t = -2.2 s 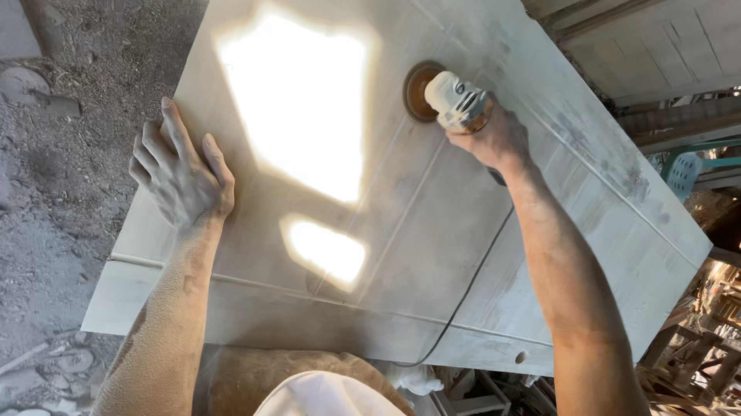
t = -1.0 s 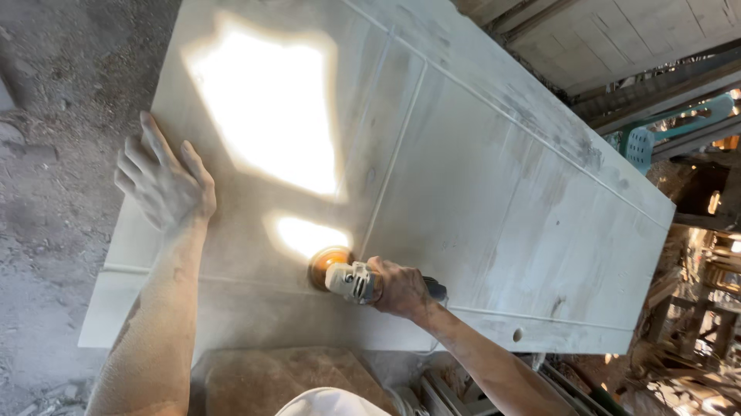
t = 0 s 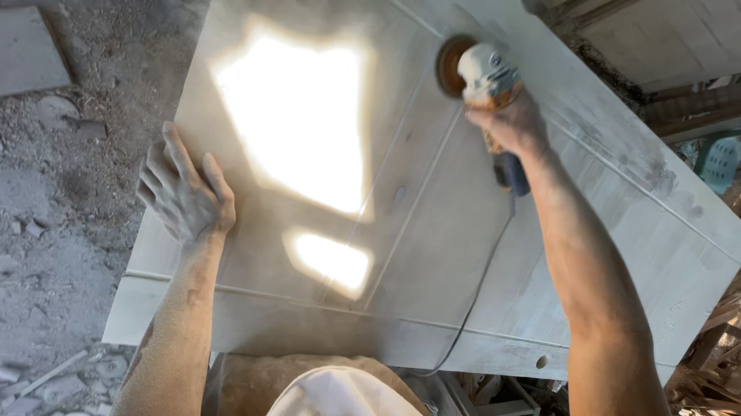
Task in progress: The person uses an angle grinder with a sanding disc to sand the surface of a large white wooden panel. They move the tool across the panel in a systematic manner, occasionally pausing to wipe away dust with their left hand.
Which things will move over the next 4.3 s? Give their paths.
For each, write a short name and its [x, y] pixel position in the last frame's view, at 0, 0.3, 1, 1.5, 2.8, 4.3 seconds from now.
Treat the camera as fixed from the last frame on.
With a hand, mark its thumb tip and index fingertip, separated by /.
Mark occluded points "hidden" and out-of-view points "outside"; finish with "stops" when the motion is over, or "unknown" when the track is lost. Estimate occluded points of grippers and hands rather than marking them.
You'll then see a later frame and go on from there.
corded angle grinder with sanding disc: [491, 92] [407, 270] [506, 102] [425, 188] [484, 49] [455, 64]
left hand: [209, 156]/[168, 129] [201, 158]/[162, 130] [211, 157]/[169, 127] [217, 158]/[179, 126] [226, 137]/[212, 145] [217, 135]/[228, 148]
right hand: [468, 113]/[480, 83] [403, 274]/[415, 259] [486, 128]/[511, 93] [407, 209]/[443, 179] [458, 79]/[479, 62] [429, 90]/[450, 57]

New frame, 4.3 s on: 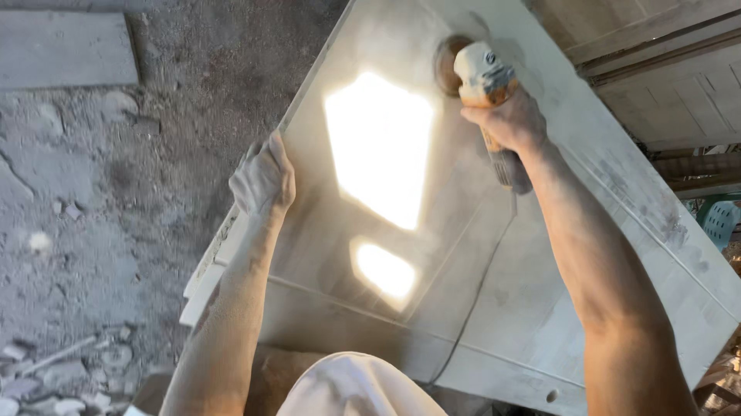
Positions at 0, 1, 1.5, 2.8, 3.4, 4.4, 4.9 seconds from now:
corded angle grinder with sanding disc: [489, 92] [436, 119] [409, 194] [427, 296] [412, 363] [474, 326] [419, 364]
left hand: [274, 131]/[276, 145] [309, 152]/[305, 128] [307, 169]/[294, 130] [287, 331]/[307, 307] [386, 267]/[385, 235] [400, 145]/[402, 109] [399, 267]/[424, 248]
right hand: [464, 112]/[484, 86] [419, 138]/[442, 111] [398, 197]/[420, 179] [409, 315]/[438, 284] [405, 373]/[421, 353] [457, 336]/[476, 320] [414, 375]/[429, 352]

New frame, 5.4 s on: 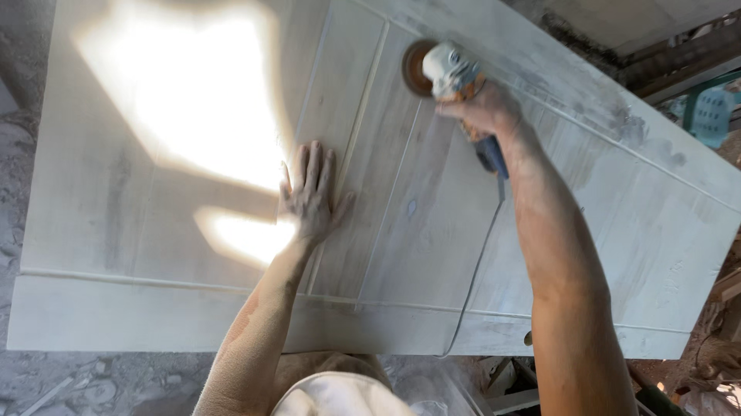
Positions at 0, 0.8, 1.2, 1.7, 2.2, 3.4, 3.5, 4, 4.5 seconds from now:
corded angle grinder with sanding disc: [461, 89] [417, 328] [446, 219] [500, 82] [430, 251] [469, 131] [458, 164] [426, 306] [416, 233]
left hand: [351, 196]/[326, 154] [353, 194]/[354, 163] [358, 202]/[350, 170] [354, 194]/[343, 163] [348, 195]/[336, 165] [342, 185]/[326, 154] [343, 178]/[327, 147] [451, 190]/[459, 161] [335, 143]/[337, 106]
right hand: [436, 116]/[454, 93] [408, 341]/[425, 313] [434, 233]/[452, 210] [479, 101]/[493, 87] [426, 265]/[440, 244] [457, 150]/[476, 117] [448, 186]/[469, 160] [419, 320]/[437, 294] [412, 253]/[428, 223]

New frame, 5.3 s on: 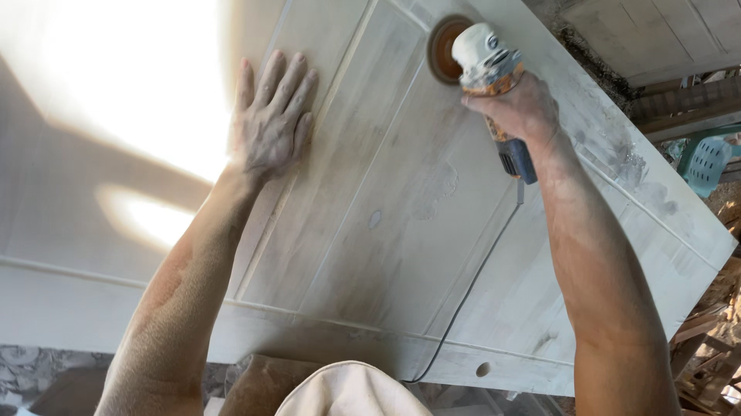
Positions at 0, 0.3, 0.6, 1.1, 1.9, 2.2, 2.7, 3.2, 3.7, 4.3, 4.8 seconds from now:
corded angle grinder with sanding disc: [491, 81] [446, 158] [401, 244] [479, 111] [416, 223] [419, 229] [491, 87] [449, 171] [392, 291] [494, 93] [457, 161]
left hand: [311, 114]/[313, 70] [311, 114]/[312, 68] [311, 119]/[310, 73] [312, 120]/[312, 75] [320, 125]/[320, 81] [311, 128]/[311, 79] [318, 121]/[318, 77] [315, 125]/[315, 81] [312, 127]/[311, 78] [318, 126]/[317, 80] [317, 132]/[316, 88]
right hand: [465, 101]/[485, 82] [427, 179]/[458, 150] [396, 260]/[416, 226] [455, 137]/[479, 120] [407, 239]/[430, 214] [412, 252]/[430, 220] [468, 111]/[491, 86] [432, 193]/[462, 160] [391, 306]/[406, 278] [473, 121]/[498, 94] [439, 187]/[468, 151]

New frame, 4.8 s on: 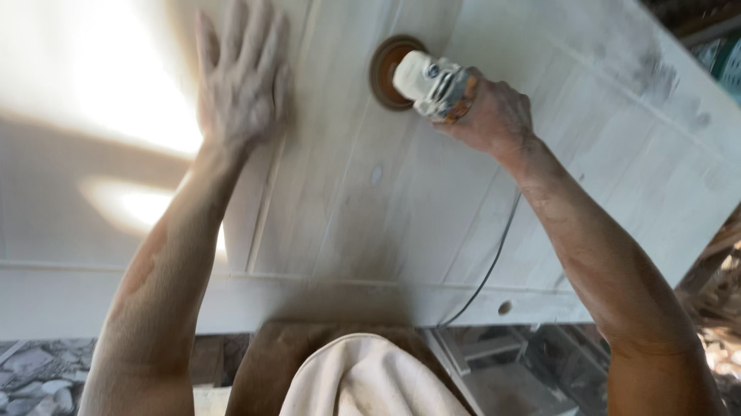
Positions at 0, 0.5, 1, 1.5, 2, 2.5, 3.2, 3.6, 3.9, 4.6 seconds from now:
corded angle grinder with sanding disc: [449, 95] [389, 248] [451, 35] [431, 101] [348, 283] [351, 267] [378, 191] [352, 253] [380, 229] [320, 226]
left hand: [288, 72]/[280, 22] [273, 64]/[262, 20] [276, 69]/[265, 17] [265, 62]/[253, 8] [412, 150]/[432, 119] [317, 141]/[337, 105] [259, 112]/[269, 65] [380, 112]/[398, 78] [338, 123]/[354, 83] [212, 69]/[214, 15]
right hand: [431, 126]/[461, 82] [387, 267]/[401, 234] [434, 68]/[462, 27] [411, 124]/[444, 99] [345, 298]/[361, 265] [347, 285]/[369, 254] [366, 213]/[393, 187] [345, 273]/[365, 240] [373, 252]/[395, 223] [318, 249]/[343, 207]

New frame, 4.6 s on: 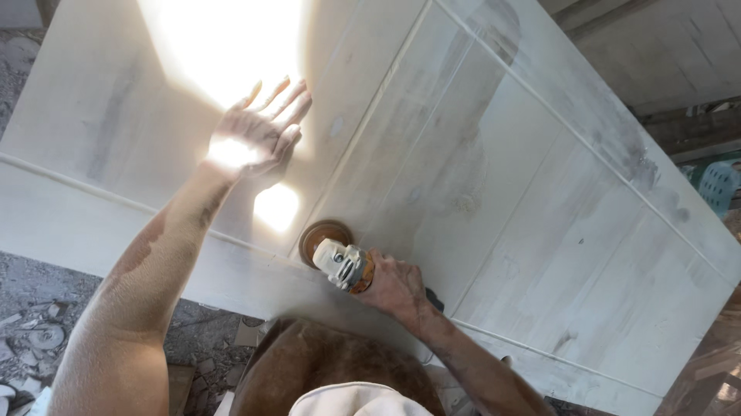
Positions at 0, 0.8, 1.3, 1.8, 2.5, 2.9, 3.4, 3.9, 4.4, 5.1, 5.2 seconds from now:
corded angle grinder with sanding disc: [354, 270] [489, 22] [366, 192] [430, 181] [446, 106] [357, 256] [450, 88] [444, 45] [354, 248] [452, 4] [428, 37]
left hand: [297, 133]/[307, 93] [296, 123]/[309, 86] [297, 123]/[287, 80] [297, 122]/[285, 72] [293, 118]/[282, 68] [287, 115]/[275, 65] [294, 113]/[284, 62] [289, 108]/[287, 68] [247, 86]/[237, 67] [265, 106]/[264, 88] [263, 102]/[264, 82]
right hand: [351, 291]/[376, 256] [465, 39]/[484, 26] [362, 214]/[386, 181] [421, 200]/[443, 179] [427, 134]/[454, 114] [354, 273]/[372, 241] [429, 112]/[456, 96] [422, 67]/[448, 48] [348, 262]/[371, 233] [423, 29]/[441, 14] [401, 63]/[425, 43]

